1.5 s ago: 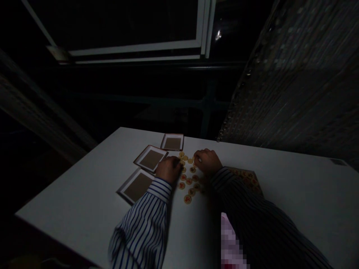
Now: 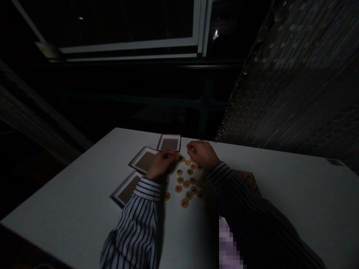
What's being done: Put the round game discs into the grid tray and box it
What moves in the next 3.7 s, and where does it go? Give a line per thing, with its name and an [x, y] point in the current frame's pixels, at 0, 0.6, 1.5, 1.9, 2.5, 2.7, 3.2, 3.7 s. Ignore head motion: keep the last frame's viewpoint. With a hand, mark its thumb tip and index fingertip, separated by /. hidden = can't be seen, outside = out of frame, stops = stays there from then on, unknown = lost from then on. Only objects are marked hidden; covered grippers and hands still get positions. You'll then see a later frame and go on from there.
round wooden disc with dark character: [178, 153] [177, 153] [174, 161] [173, 166] stops
round wooden disc with red character: hidden hidden hidden hidden [182, 160] [182, 160] [182, 160] [176, 152]
left hand: [178, 156]/[178, 156] [177, 152]/[177, 152] [165, 153]/[166, 153] [165, 154]/[164, 155] [167, 157]/[167, 156] [169, 158]/[168, 156] [172, 158]/[172, 157] [173, 157]/[174, 152]
right hand: [190, 149]/[187, 149] [181, 157]/[178, 150] [177, 164]/[175, 160] [175, 167]/[175, 165] [181, 159]/[181, 156] [187, 155]/[186, 153] [181, 161]/[182, 159] [179, 153]/[179, 153]

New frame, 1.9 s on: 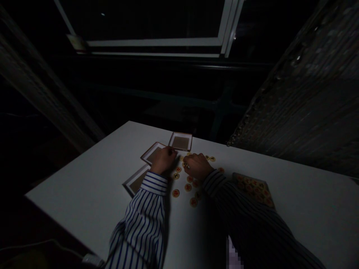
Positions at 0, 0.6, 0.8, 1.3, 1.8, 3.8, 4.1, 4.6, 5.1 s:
round wooden disc with red character: hidden [193, 159] [193, 159] [193, 159] [188, 151] [196, 156] stops
left hand: [177, 152]/[176, 152] [179, 155]/[178, 153] [180, 156]/[180, 153] [183, 156]/[183, 155] [185, 156]/[186, 151] unknown
right hand: [186, 165]/[186, 163] [192, 158]/[192, 156] [199, 155]/[197, 153] [192, 161]/[193, 158] [191, 152]/[191, 153] [195, 157]/[196, 156] [196, 157]/[197, 157] [195, 156]/[197, 156] [196, 150]/[195, 148]

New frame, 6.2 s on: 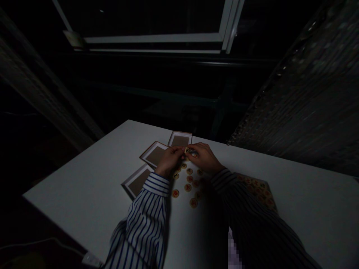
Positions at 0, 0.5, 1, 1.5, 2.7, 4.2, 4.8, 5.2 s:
round wooden disc with dark character: [187, 151] [190, 156] [192, 163] stops
round wooden disc with red character: hidden hidden hidden [197, 162] [192, 152] [199, 161] stops
left hand: [187, 148]/[188, 151] [182, 150]/[184, 152] [183, 153]/[184, 153] [183, 154]/[185, 154] [193, 155]/[193, 151] [190, 160]/[189, 161] [188, 160]/[186, 163] [186, 159]/[184, 161]
right hand: [187, 154]/[186, 149] [191, 160]/[189, 155] [193, 164]/[192, 163] [197, 165]/[195, 161] [194, 151]/[190, 150] [197, 163]/[199, 161] [199, 160]/[197, 157] [199, 157]/[196, 154]

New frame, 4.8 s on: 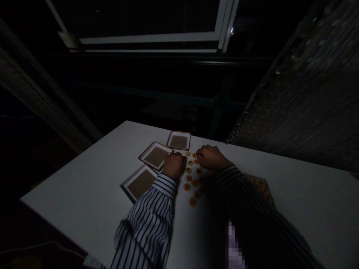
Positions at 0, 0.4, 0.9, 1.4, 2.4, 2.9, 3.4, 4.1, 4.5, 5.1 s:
round wooden disc with red character: hidden hidden hidden [186, 150] [188, 149] [189, 148] [192, 149] [208, 161] [223, 169] [240, 176]
left hand: [187, 160]/[186, 162] [185, 159]/[183, 161] [185, 155]/[186, 155] [185, 148]/[186, 151] [188, 150]/[188, 148] [189, 149]/[188, 146] [193, 151]/[192, 147] [209, 163]/[208, 158] [224, 171]/[221, 165] [240, 178]/[238, 171]
right hand: [198, 159]/[196, 156] [198, 156]/[195, 153] [197, 154]/[194, 151] [190, 154]/[187, 149] [190, 154]/[188, 148] [192, 153]/[190, 145] [207, 153]/[204, 145] [226, 160]/[221, 151] [238, 166]/[232, 159] [254, 174]/[245, 168]

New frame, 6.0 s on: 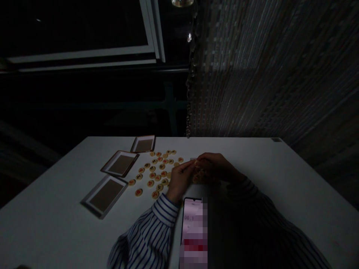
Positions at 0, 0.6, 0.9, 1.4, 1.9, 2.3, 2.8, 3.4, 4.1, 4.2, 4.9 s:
round wooden disc with red character: [197, 162] [196, 163] [196, 163] [207, 156] [213, 158] [214, 159] [214, 160] [214, 160] [214, 161] [214, 161] hidden
left hand: [196, 165]/[198, 160] [195, 166]/[197, 160] [195, 164]/[196, 160] [192, 169]/[192, 165] [192, 172]/[193, 167] stops
right hand: [198, 163]/[196, 163] [198, 163]/[195, 165] [196, 166]/[193, 164] [209, 160]/[206, 153] [213, 160]/[211, 156] [214, 161]/[212, 158] [214, 162]/[212, 159] [214, 162]/[212, 159] [215, 163]/[211, 161] [214, 163]/[211, 161] [212, 162]/[208, 159]

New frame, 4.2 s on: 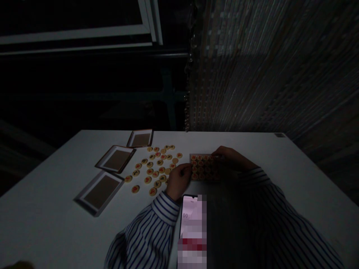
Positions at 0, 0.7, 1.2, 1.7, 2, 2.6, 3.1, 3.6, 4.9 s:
left hand: [190, 169]/[193, 165] [191, 169]/[193, 166] [190, 169]/[193, 165] [192, 171]/[193, 166] [196, 178]/[194, 167] [193, 182]/[193, 169] [191, 182]/[193, 169] stops
right hand: [215, 159]/[212, 157] [213, 158]/[208, 155] [210, 162]/[206, 156] [213, 158]/[210, 152] [224, 170]/[219, 159] [222, 183]/[215, 175] [221, 181]/[214, 176] [220, 180]/[213, 172] [219, 181]/[212, 171]

